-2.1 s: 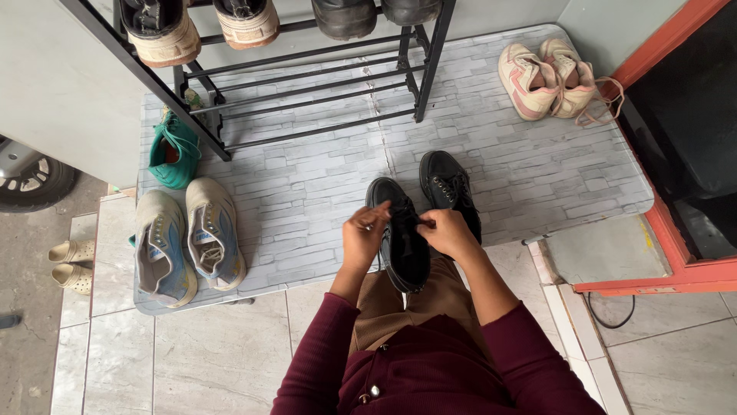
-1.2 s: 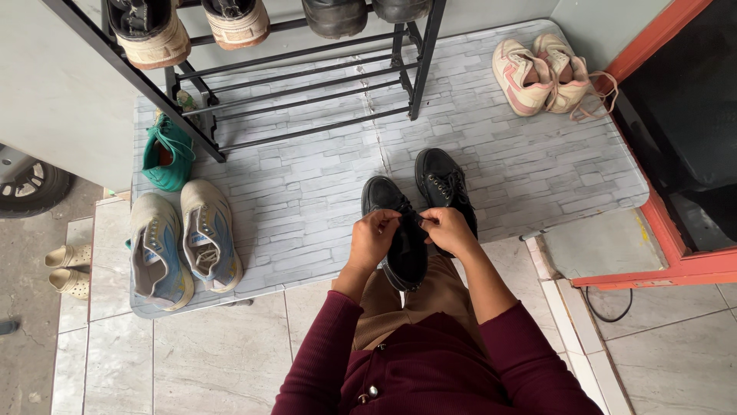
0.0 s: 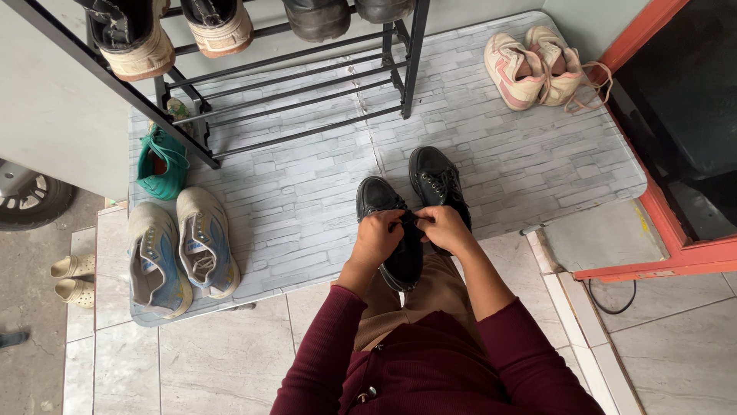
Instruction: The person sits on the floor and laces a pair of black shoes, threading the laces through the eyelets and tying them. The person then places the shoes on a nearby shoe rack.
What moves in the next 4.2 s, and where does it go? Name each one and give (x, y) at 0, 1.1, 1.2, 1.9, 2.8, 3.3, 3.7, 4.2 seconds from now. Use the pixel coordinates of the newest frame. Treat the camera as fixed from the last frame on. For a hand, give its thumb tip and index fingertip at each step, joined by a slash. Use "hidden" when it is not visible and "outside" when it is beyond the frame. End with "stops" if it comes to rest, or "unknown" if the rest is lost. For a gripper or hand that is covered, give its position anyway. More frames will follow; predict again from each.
left hand: (398, 225)/(400, 210) (370, 216)/(375, 200) (365, 220)/(370, 202) (365, 235)/(360, 222) (375, 244)/(375, 237) (377, 246)/(375, 239) (362, 235)/(366, 235) (334, 238)/(335, 238)
right hand: (418, 223)/(414, 216) (442, 195)/(440, 193) (451, 190)/(449, 188) (458, 168)/(464, 160) (386, 228)/(385, 226) (382, 234)/(384, 231) (392, 229)/(392, 221) (378, 220)/(377, 216)

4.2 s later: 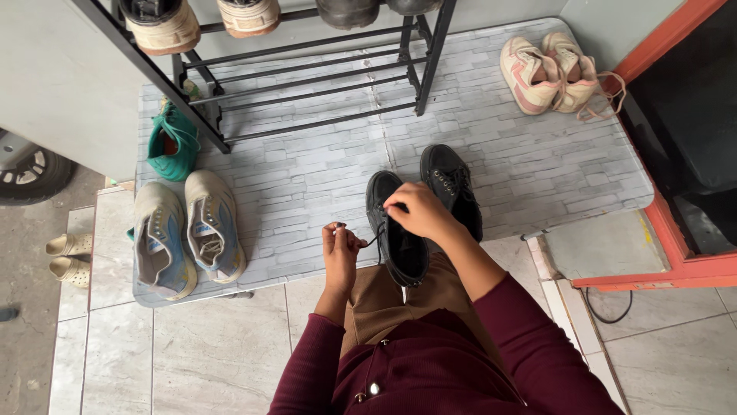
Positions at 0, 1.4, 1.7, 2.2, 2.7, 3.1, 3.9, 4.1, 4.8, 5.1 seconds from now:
left hand: (342, 227)/(343, 226) (356, 192)/(361, 186) (370, 201)/(371, 189) (403, 225)/(404, 222) (414, 225)/(409, 226) (412, 223)/(408, 222) (385, 193)/(381, 175) (386, 195)/(379, 172) (382, 197)/(383, 176) (399, 224)/(396, 209)
right hand: (389, 211)/(387, 206) (390, 226)/(392, 222) (402, 210)/(402, 200) (421, 227)/(423, 218) (426, 225)/(422, 221) (425, 226)/(422, 220) (432, 190)/(433, 179) (414, 193)/(410, 189) (401, 210)/(398, 206) (416, 203)/(401, 191)

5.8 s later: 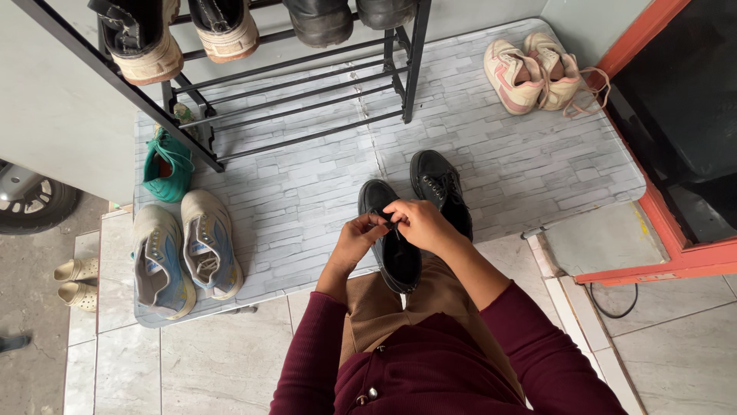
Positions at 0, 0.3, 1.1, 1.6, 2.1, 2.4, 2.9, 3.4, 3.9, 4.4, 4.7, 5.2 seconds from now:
left hand: (386, 228)/(385, 226) (385, 231)/(384, 226) (379, 219)/(385, 221) (364, 227)/(366, 223) (379, 230)/(379, 225) (380, 230)/(379, 227) (366, 233)/(374, 228) (376, 230)/(376, 227) (380, 226)/(386, 224) (362, 228)/(366, 226) (368, 245)/(373, 234) (378, 235)/(378, 231)
right hand: (399, 222)/(387, 209) (398, 224)/(387, 213) (396, 218)/(390, 214) (422, 223)/(413, 219) (411, 228)/(409, 224) (411, 228)/(409, 223) (416, 226)/(409, 220) (417, 224)/(413, 219) (415, 215)/(411, 219) (422, 220)/(418, 225) (420, 230)/(417, 219) (413, 233)/(413, 231)

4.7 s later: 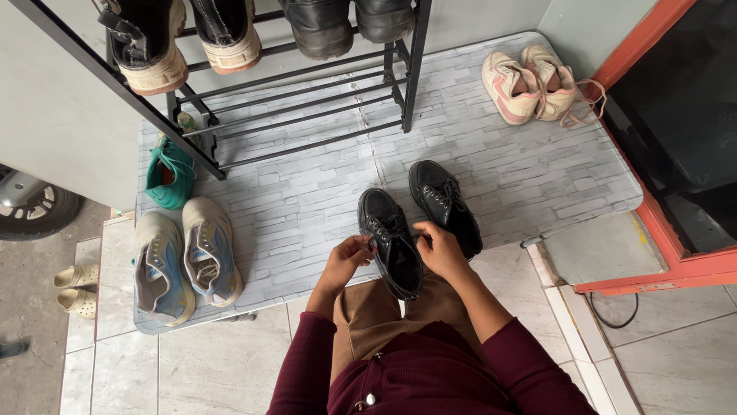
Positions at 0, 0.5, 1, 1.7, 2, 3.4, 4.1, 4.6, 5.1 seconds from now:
left hand: (367, 252)/(372, 241) (376, 243)/(376, 238) (387, 234)/(391, 236) (387, 239)/(393, 232) (388, 236)/(393, 232) (391, 237)/(385, 221) (365, 234)/(367, 227) (371, 236)/(373, 229) (372, 229)/(373, 227)
right hand: (419, 237)/(415, 227) (411, 240)/(411, 239) (412, 226)/(404, 229) (408, 231)/(401, 226) (406, 230)/(401, 224) (404, 233)/(397, 223) (406, 212)/(399, 208) (393, 214)/(391, 212) (404, 209)/(398, 204)

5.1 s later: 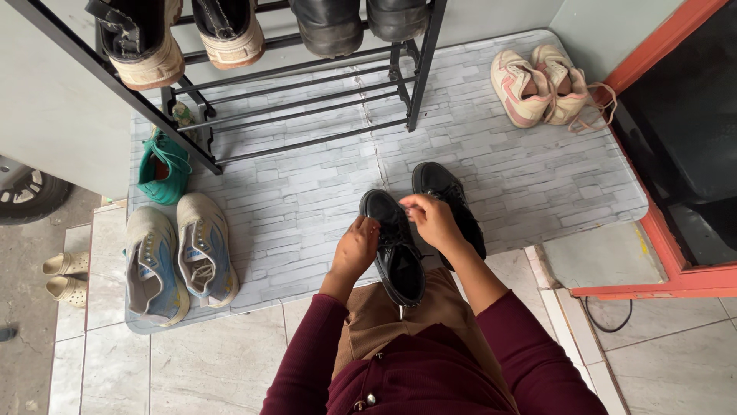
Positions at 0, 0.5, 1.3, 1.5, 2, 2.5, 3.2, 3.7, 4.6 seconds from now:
left hand: (375, 229)/(376, 227) (381, 223)/(381, 218) (372, 243)/(375, 234) (376, 240)/(379, 232) (381, 235)/(382, 231) (373, 232)/(376, 228) (382, 243)/(384, 237) (388, 236)/(386, 231) (394, 245)/(394, 238)
right hand: (408, 210)/(403, 205) (402, 223)/(402, 220) (407, 231)/(405, 227) (404, 231)/(405, 228) (406, 221)/(404, 218) (411, 233)/(409, 231) (405, 233)/(407, 229) (406, 229)/(405, 227) (421, 238)/(421, 235)

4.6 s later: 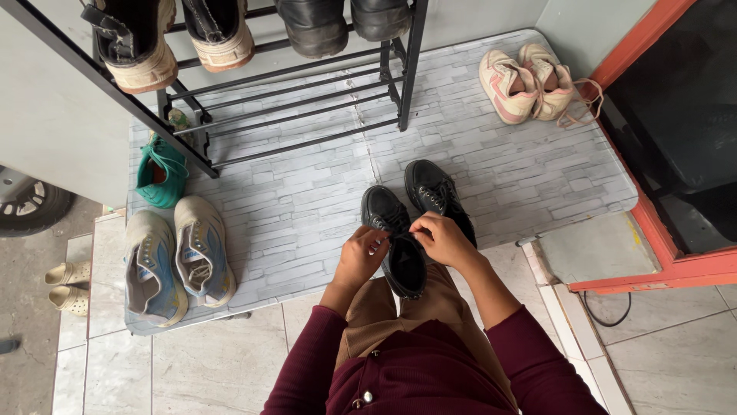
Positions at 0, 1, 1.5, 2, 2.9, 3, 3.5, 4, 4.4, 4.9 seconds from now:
left hand: (387, 241)/(387, 235) (385, 239)/(382, 233) (371, 235)/(372, 230) (361, 241)/(360, 238) (378, 243)/(380, 237) (380, 243)/(381, 239) (379, 235)/(387, 235) (379, 234)/(386, 238) (378, 243)/(388, 242) (385, 239)/(391, 239)
right hand: (414, 234)/(413, 232) (413, 225)/(412, 216) (423, 234)/(425, 212) (435, 227)/(432, 220) (409, 242)/(412, 238) (413, 240)/(416, 238) (419, 225)/(413, 228) (425, 224)/(424, 226) (412, 243)/(410, 233) (414, 237)/(413, 239)

